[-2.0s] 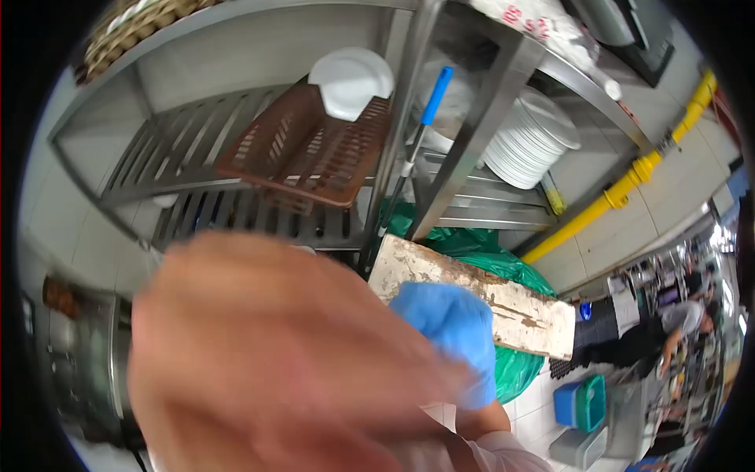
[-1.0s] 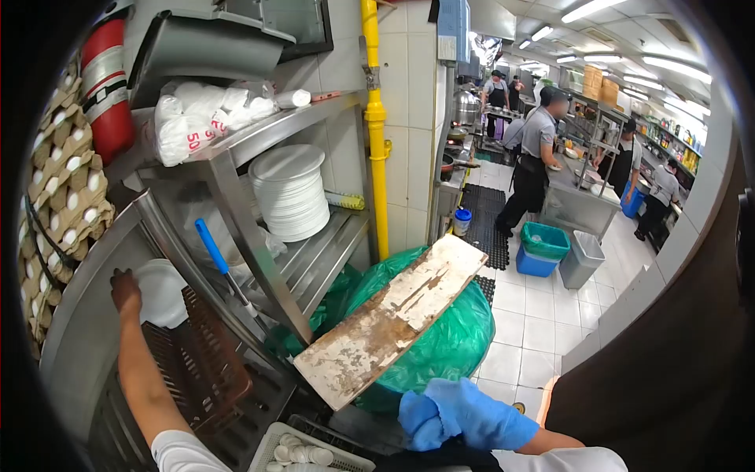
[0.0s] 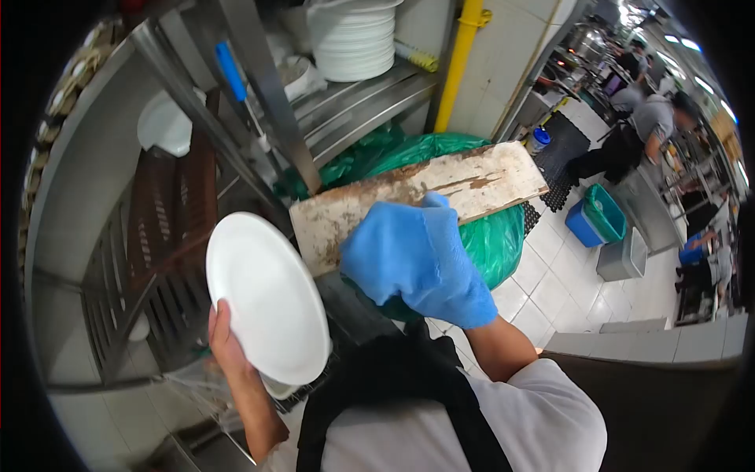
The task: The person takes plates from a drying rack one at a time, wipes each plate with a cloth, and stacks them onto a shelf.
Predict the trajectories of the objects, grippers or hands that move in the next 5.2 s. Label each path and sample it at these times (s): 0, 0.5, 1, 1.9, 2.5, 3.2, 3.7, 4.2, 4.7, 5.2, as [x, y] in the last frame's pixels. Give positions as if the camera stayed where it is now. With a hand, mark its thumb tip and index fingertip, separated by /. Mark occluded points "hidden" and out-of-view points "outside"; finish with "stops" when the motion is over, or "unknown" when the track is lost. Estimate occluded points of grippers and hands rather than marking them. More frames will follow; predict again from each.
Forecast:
blue cloth: [415, 260] [430, 270] [425, 254] [388, 288] [330, 274] [348, 261] [479, 267] [441, 61] [401, 30] [376, 1]
white round plate: [268, 297] [322, 289] [357, 286] [325, 266] [384, 332] [399, 319] [386, 217] outside outside [329, 1]
left hand: [217, 299]/[226, 285] [258, 296]/[266, 286] [309, 303]/[333, 281] [268, 276]/[302, 246] [326, 297]/[303, 256] [339, 281]/[324, 255] [309, 190]/[294, 171] [269, 35]/[215, 27] [267, 52]/[219, 35] [272, 58]/[228, 44]
right hand: [417, 239]/[417, 217] [385, 270]/[385, 243] [395, 236]/[392, 215] [367, 275]/[357, 263] [379, 311]/[370, 271] [382, 322]/[373, 305] [455, 226]/[439, 189] outside outside outside

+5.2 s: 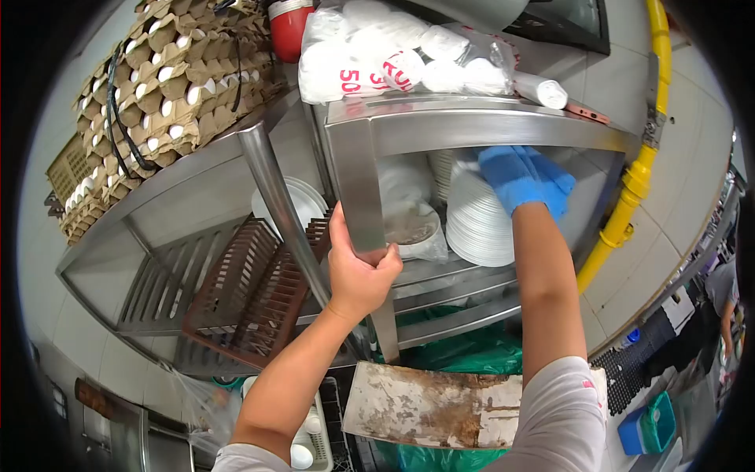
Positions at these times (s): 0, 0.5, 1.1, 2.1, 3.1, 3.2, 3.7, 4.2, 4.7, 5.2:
blue cloth: [525, 179] [515, 174] [527, 329] outside [321, 464] [319, 469] [308, 452] [297, 464] outside outside
white round plate: [478, 162] [470, 166] [498, 162] stops
left hand: [391, 246]/[350, 199] [384, 246]/[358, 214] [393, 240]/[351, 195] [353, 443]/[366, 434] outside/[345, 471] outside/[336, 465] [215, 404]/[236, 400] [211, 424]/[212, 420] [245, 335]/[241, 326] [279, 183]/[286, 169]
right hand: [491, 125]/[493, 126] [490, 136]/[495, 140] [555, 250]/[510, 241] outside outside/[356, 450] outside/[354, 452] [414, 452]/[410, 413] [442, 471]/[450, 467] outside outside

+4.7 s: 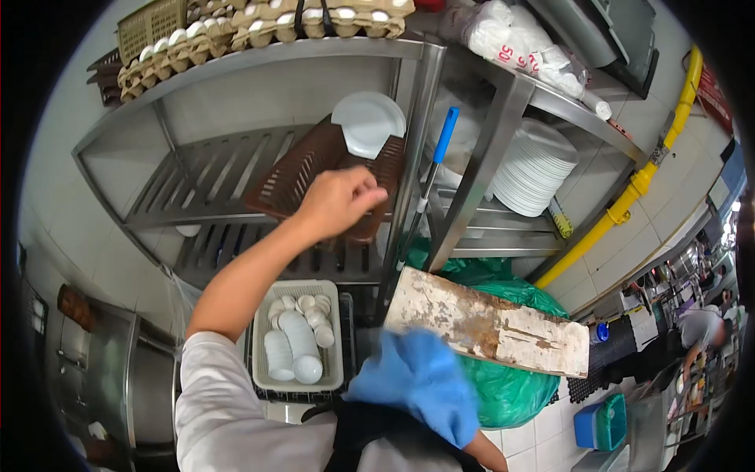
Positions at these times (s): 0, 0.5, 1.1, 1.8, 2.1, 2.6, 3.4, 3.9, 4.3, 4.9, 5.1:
blue cloth: [419, 383] [433, 432] [470, 419] [478, 364] [478, 366] [440, 358] [452, 358] [413, 330] [450, 412] [473, 441] [492, 420]
white round plate: [368, 125] [373, 126] [346, 94] [390, 349] [403, 373] [416, 371] [395, 331] [427, 390] [397, 406] [424, 386] [427, 365]
left hand: [380, 191]/[370, 185] [368, 99]/[377, 89] [318, 72]/[313, 64] [347, 309]/[348, 306] [366, 371]/[379, 358] [399, 344]/[421, 340] [348, 323]/[381, 310] [398, 350]/[385, 310] [363, 345]/[356, 315] [390, 347]/[377, 312] [386, 337]/[387, 334]
right hand: [394, 409]/[406, 405] [383, 386]/[403, 393] [441, 394]/[441, 377] [429, 357]/[433, 328] [448, 348]/[454, 336] [427, 366]/[432, 344] [432, 347]/[436, 316] [420, 353]/[400, 327] [417, 410]/[404, 374] [416, 403]/[409, 373] [451, 398]/[457, 362]

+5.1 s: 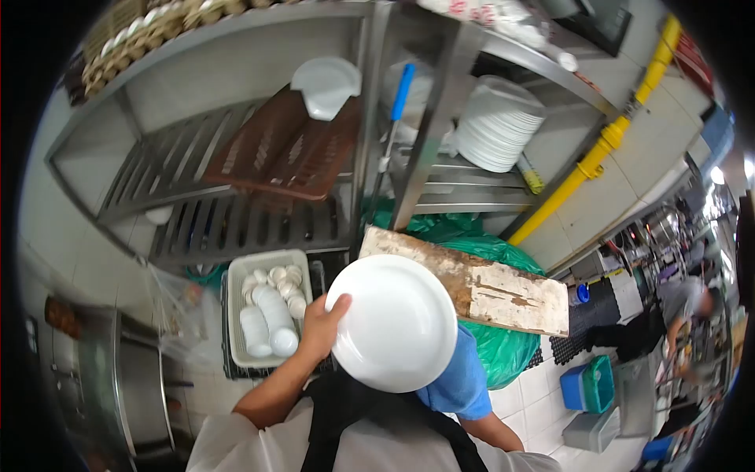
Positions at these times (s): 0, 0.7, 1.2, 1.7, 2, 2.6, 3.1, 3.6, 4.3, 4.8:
blue cloth: [462, 378] [551, 205] [529, 152] [484, 215] [419, 317] [450, 404] [423, 362] [405, 318] [438, 320] [423, 318]
white round plate: [392, 322] [531, 138] [522, 97] [512, 95] stops
white round plate: [326, 87] [326, 87] [326, 87] [326, 87] [326, 87] [330, 90] [298, 59] [292, 247] [376, 333] [373, 319]
left hand: [348, 296]/[350, 294] [334, 328]/[339, 320] [279, 364]/[278, 361] [246, 241]/[243, 229] [293, 102]/[296, 89] [330, 58]/[332, 55] [276, 37]/[269, 28] [236, 215]/[239, 212] [346, 342]/[363, 319] [333, 307]/[364, 300]
right hand: [416, 355]/[418, 314] [527, 177]/[539, 159] [531, 127]/[532, 124] [468, 189]/[474, 176] [418, 302]/[428, 281] [438, 377]/[445, 362] [391, 335]/[397, 322] [384, 300]/[382, 288] [429, 284]/[439, 279] [404, 306]/[411, 293]

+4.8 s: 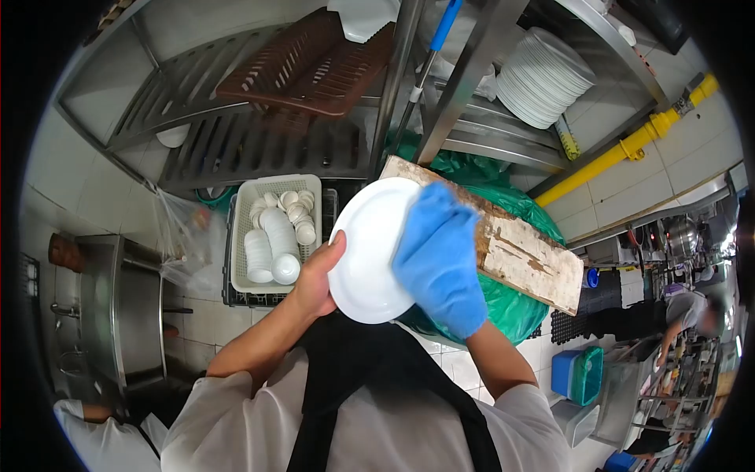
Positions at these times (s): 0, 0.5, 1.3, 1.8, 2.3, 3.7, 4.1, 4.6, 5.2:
blue cloth: [439, 257] [415, 257] [461, 250] [433, 316] [381, 221] [579, 111] [581, 120] [442, 226] [411, 312]
white round plate: [383, 250] [367, 223] [371, 247] [369, 300] [388, 301] [587, 66] [567, 52] stops
left hand: [341, 228]/[377, 227] [318, 201]/[360, 195] [308, 220]/[345, 215] [322, 245]/[328, 201] [368, 241]/[349, 181] [304, 273]/[303, 266] [328, 286]/[322, 272] [299, 55]/[303, 44] outside
right hand: [420, 239]/[430, 227] [394, 245]/[403, 224] [422, 229]/[433, 185] [377, 307]/[389, 299] [359, 243]/[366, 203] [597, 90]/[594, 94] [576, 101]/[583, 99] [418, 230]/[432, 198] [394, 286]/[402, 286]

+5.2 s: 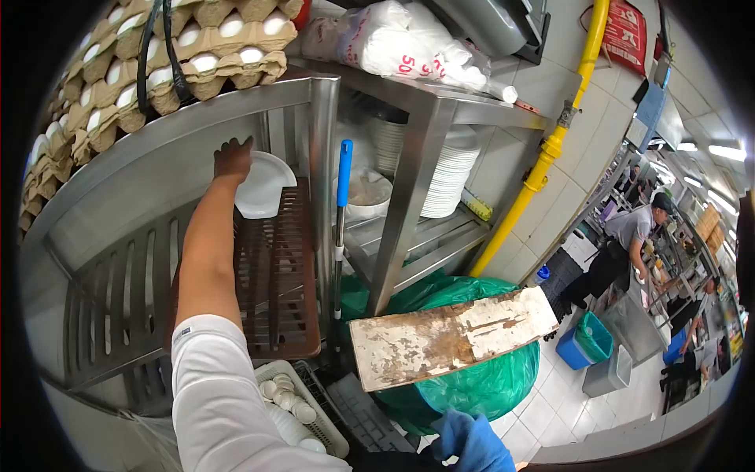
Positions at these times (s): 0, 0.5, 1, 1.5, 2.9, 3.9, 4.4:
blue cloth: [470, 442] [457, 441] [475, 408] [468, 397] [462, 388] [441, 407] [504, 421]
white round plate: [262, 184] [227, 151] [223, 269] [396, 426] [408, 396] [437, 428] [445, 442]
left hand: [245, 157]/[247, 144] [209, 133]/[205, 127] [162, 265]/[165, 256] [353, 429]/[351, 415] [390, 420]/[406, 391] [407, 435]/[372, 405] [414, 442]/[391, 412]
right hand: [446, 436]/[450, 432] [428, 439]/[429, 432] [444, 422]/[443, 396] [431, 406]/[422, 380] [436, 394]/[436, 375] [437, 429]/[434, 415] [465, 434]/[448, 413]

